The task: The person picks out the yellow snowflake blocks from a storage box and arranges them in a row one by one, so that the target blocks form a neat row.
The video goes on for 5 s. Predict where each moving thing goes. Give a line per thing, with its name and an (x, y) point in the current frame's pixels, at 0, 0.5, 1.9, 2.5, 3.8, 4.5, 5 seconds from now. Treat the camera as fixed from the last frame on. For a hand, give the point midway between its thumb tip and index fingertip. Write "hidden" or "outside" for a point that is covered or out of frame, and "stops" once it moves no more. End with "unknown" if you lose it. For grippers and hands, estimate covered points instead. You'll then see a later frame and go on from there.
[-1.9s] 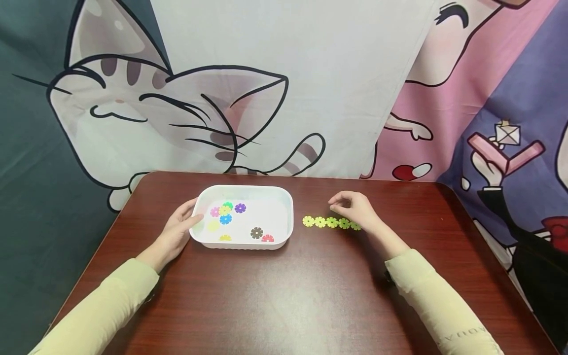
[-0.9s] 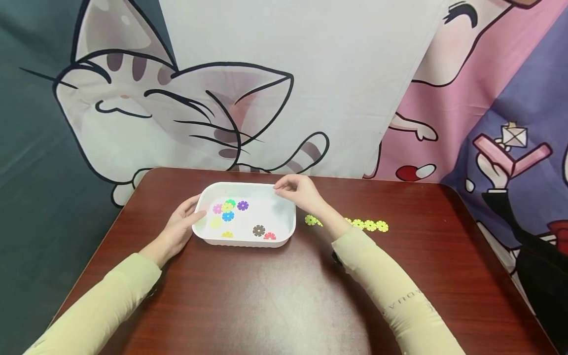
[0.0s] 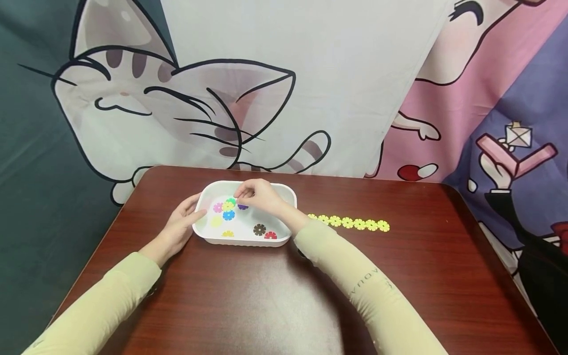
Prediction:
yellow snowflake block: (228, 206) (228, 206) (228, 207) (228, 206) (234, 193) (284, 184) (326, 186)
right hand: (235, 200) (225, 204) (222, 208) (223, 206) (233, 188) (286, 179) (329, 181)

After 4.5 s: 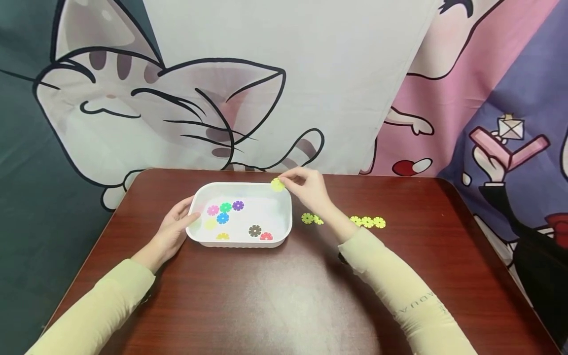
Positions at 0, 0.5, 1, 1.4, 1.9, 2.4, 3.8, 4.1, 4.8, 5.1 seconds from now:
yellow snowflake block: (278, 184) (320, 185) (358, 194) (383, 202) (394, 219) (395, 223) stops
right hand: (280, 179) (323, 179) (362, 188) (387, 198) (398, 215) (397, 219) (395, 219) (388, 214) (347, 200) (325, 197)

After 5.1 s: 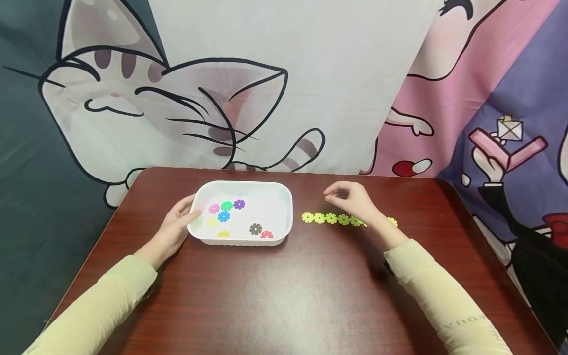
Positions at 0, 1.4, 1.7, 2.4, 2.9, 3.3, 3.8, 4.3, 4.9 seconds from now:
yellow snowflake block: (212, 223) (212, 223) (212, 223) (212, 223) (212, 223) (212, 222) (212, 222) (216, 220) (225, 208)
right hand: (326, 196) (231, 199) (218, 206) (207, 217) (208, 220) (208, 221) (208, 222) (212, 220) (220, 205)

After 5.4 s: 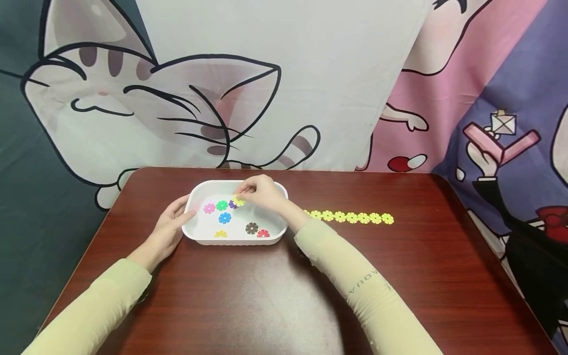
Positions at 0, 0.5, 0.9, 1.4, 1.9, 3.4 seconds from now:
yellow snowflake block: (239, 200) (264, 189) (294, 186) (332, 187) (365, 193) (401, 218)
right hand: (235, 196) (261, 184) (291, 181) (331, 182) (366, 188) (403, 216)

